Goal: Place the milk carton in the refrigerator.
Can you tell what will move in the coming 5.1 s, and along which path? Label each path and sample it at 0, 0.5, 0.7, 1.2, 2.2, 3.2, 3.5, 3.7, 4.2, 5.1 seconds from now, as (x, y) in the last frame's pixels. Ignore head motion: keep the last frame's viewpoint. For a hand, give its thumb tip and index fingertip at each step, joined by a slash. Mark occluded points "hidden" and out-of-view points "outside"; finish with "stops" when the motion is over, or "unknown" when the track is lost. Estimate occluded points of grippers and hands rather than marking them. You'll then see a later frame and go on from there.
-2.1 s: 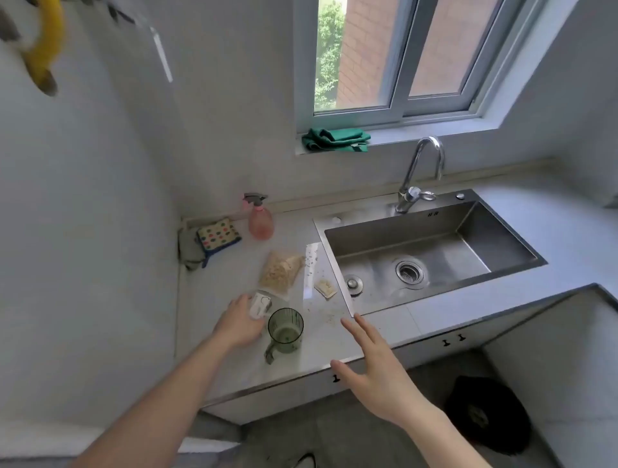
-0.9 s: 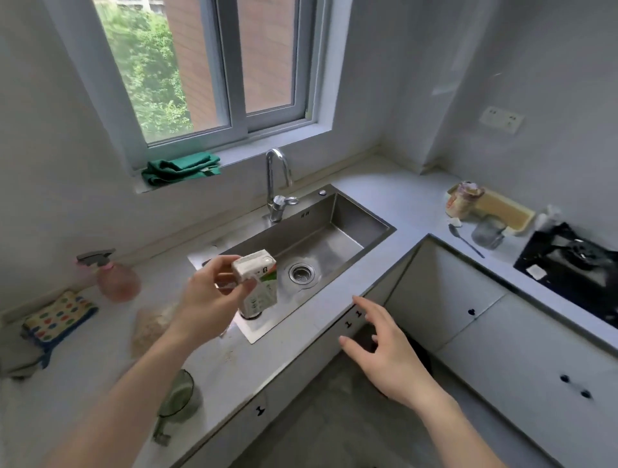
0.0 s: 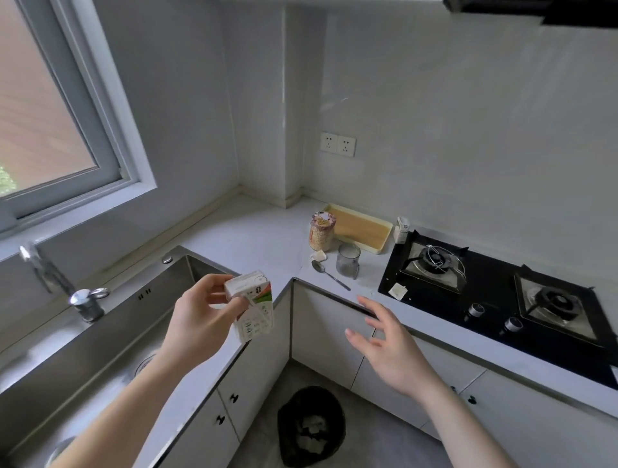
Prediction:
white and green milk carton: (251, 306) (307, 228) (321, 216) (345, 194) (349, 200) (359, 200) (377, 200) (383, 202) (373, 220) (598, 383)
white and green milk carton: (401, 231) (401, 231) (401, 231) (403, 229) (381, 240) (376, 234) (383, 237) (384, 239) (396, 261) (547, 364)
left hand: (240, 296)/(239, 281) (302, 221)/(303, 212) (316, 209)/(316, 201) (343, 190)/(339, 185) (347, 200)/(342, 193) (359, 197)/(351, 194) (375, 198)/(370, 192) (380, 198)/(378, 193) (368, 209)/(373, 207) (599, 359)/(598, 369)
right hand: (348, 329)/(356, 295) (377, 262)/(385, 245) (386, 246)/(395, 233) (401, 217)/(407, 212) (389, 228)/(394, 220) (383, 215)/(379, 216) (391, 206)/(391, 204) (392, 209)/(393, 205) (384, 229)/(389, 223) outside/(597, 364)

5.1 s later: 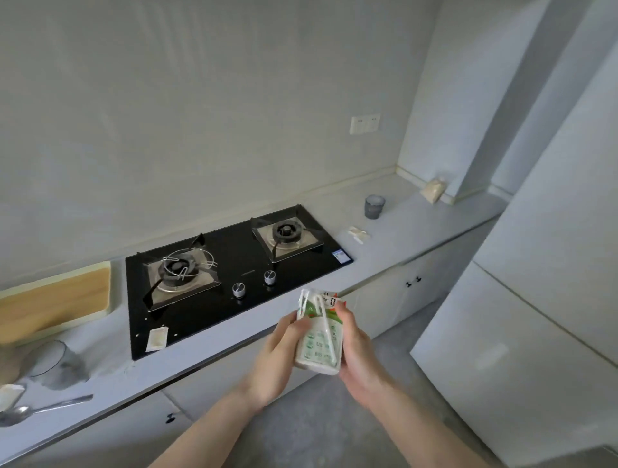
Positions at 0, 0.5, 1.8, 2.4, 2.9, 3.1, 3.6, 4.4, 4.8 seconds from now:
white and green milk carton: (320, 334) (430, 291) (463, 180) (451, 171) (445, 176) (445, 181) (467, 198) (539, 213) (617, 223)
white and green milk carton: (303, 307) (423, 264) (462, 152) (451, 143) (446, 147) (446, 152) (471, 165) (546, 175) (601, 191)
white refrigerator door: (570, 212) (570, 212) outside outside outside outside outside outside outside
left hand: (307, 317)/(315, 316) (431, 276)/(414, 273) (460, 177)/(450, 163) (448, 170)/(441, 153) (442, 173)/(438, 157) (442, 178)/(438, 161) (464, 194)/(465, 177) (536, 208)/(545, 192) (616, 213)/outside
right hand: (333, 302)/(312, 312) (441, 260)/(415, 281) (511, 190)/(515, 184) (517, 193)/(520, 189) (492, 202)/(494, 200) (480, 213)/(484, 210) (491, 229)/(520, 214) (593, 225)/(609, 221) outside

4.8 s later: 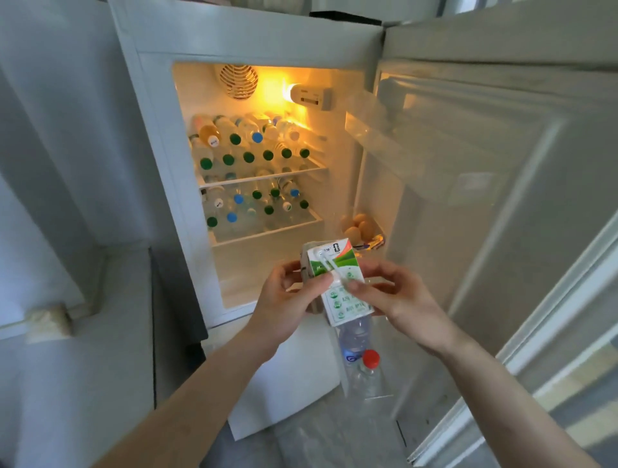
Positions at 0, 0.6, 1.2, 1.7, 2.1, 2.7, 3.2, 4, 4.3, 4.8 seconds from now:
white and green milk carton: (340, 282) (389, 275) (431, 274) (443, 281) (434, 286) (436, 289) (425, 289) (425, 289) (425, 289) hidden
white and green milk carton: (310, 270) (348, 261) (403, 248) (406, 259) (408, 258) (405, 259) (406, 249) (406, 249) (406, 249) hidden
white refrigerator door: (473, 232) (473, 232) (473, 232) (473, 232) (473, 232) (473, 232) (473, 232) (473, 232) (569, 242) (450, 239)
left hand: (335, 277)/(312, 262) (344, 264)/(346, 252) (404, 253)/(401, 235) (399, 257)/(403, 247) (387, 255)/(396, 254) (387, 241)/(409, 234) (333, 282)/(352, 254) (490, 374)/(497, 322) (561, 396)/(567, 339) (558, 392)/(564, 333)
right hand: (349, 283)/(346, 270) (391, 275)/(382, 262) (435, 283)/(454, 260) (442, 287)/(465, 267) (438, 289)/(456, 273) (452, 302)/(453, 262) (430, 300)/(418, 269) outside outside (607, 308)/outside

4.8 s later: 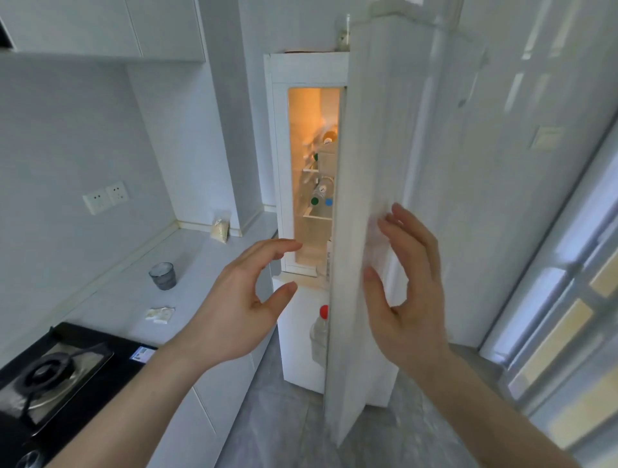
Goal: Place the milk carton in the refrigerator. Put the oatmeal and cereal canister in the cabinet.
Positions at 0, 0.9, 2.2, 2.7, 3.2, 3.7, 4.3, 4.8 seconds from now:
white refrigerator door: (386, 227) (363, 191) (361, 187) (314, 216) (314, 216) (314, 216) hidden hidden
clear bag of oatmeal: (220, 230) (220, 230) (220, 230) (220, 230) (220, 230) (215, 224) (220, 232) (199, 231)
left hand: (292, 282)/(300, 244) (240, 193)/(239, 187) (265, 167)/(260, 163) (206, 241)/(202, 229) (147, 267)/(141, 253) (154, 240)/(144, 232) (136, 261)/(118, 253) (136, 273)/(118, 270)
right hand: (375, 266)/(383, 226) (312, 229)/(315, 195) (305, 202)/(301, 178) (250, 237)/(245, 220) (191, 243)/(185, 229) (212, 223)/(218, 217) (217, 214)/(233, 212) (195, 214)/(195, 216)

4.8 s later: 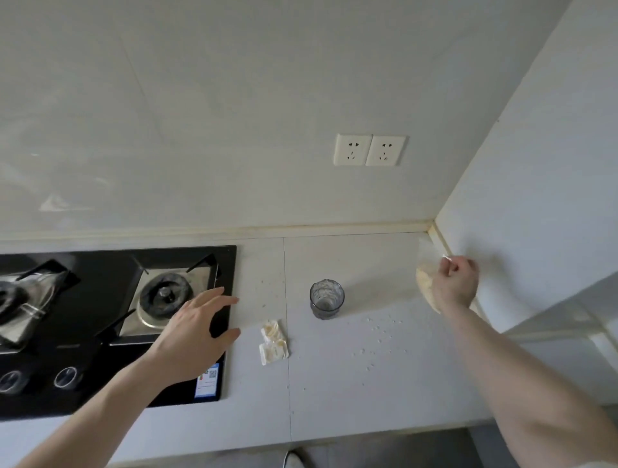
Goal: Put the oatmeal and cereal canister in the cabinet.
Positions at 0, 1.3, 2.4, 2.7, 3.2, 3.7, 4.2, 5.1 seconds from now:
clear bag of oatmeal: (429, 284) outside outside outside outside stops
left hand: (238, 329)/(237, 296) outside outside outside outside outside outside unknown
right hand: (445, 266)/(443, 268) outside outside outside outside outside outside unknown

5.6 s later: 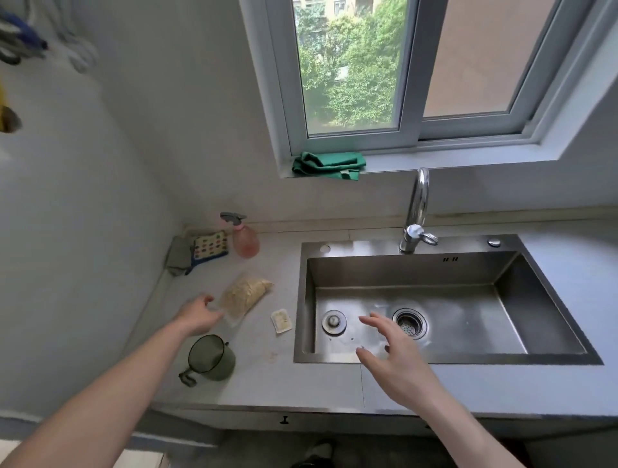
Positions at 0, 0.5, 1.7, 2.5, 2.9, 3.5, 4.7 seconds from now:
clear bag of oatmeal: (242, 296) (244, 297) outside outside outside outside hidden
left hand: (223, 314)/(210, 300) (221, 315)/(218, 322) outside outside outside outside unknown
right hand: (359, 348)/(358, 317) (324, 329)/(330, 305) outside outside outside outside unknown

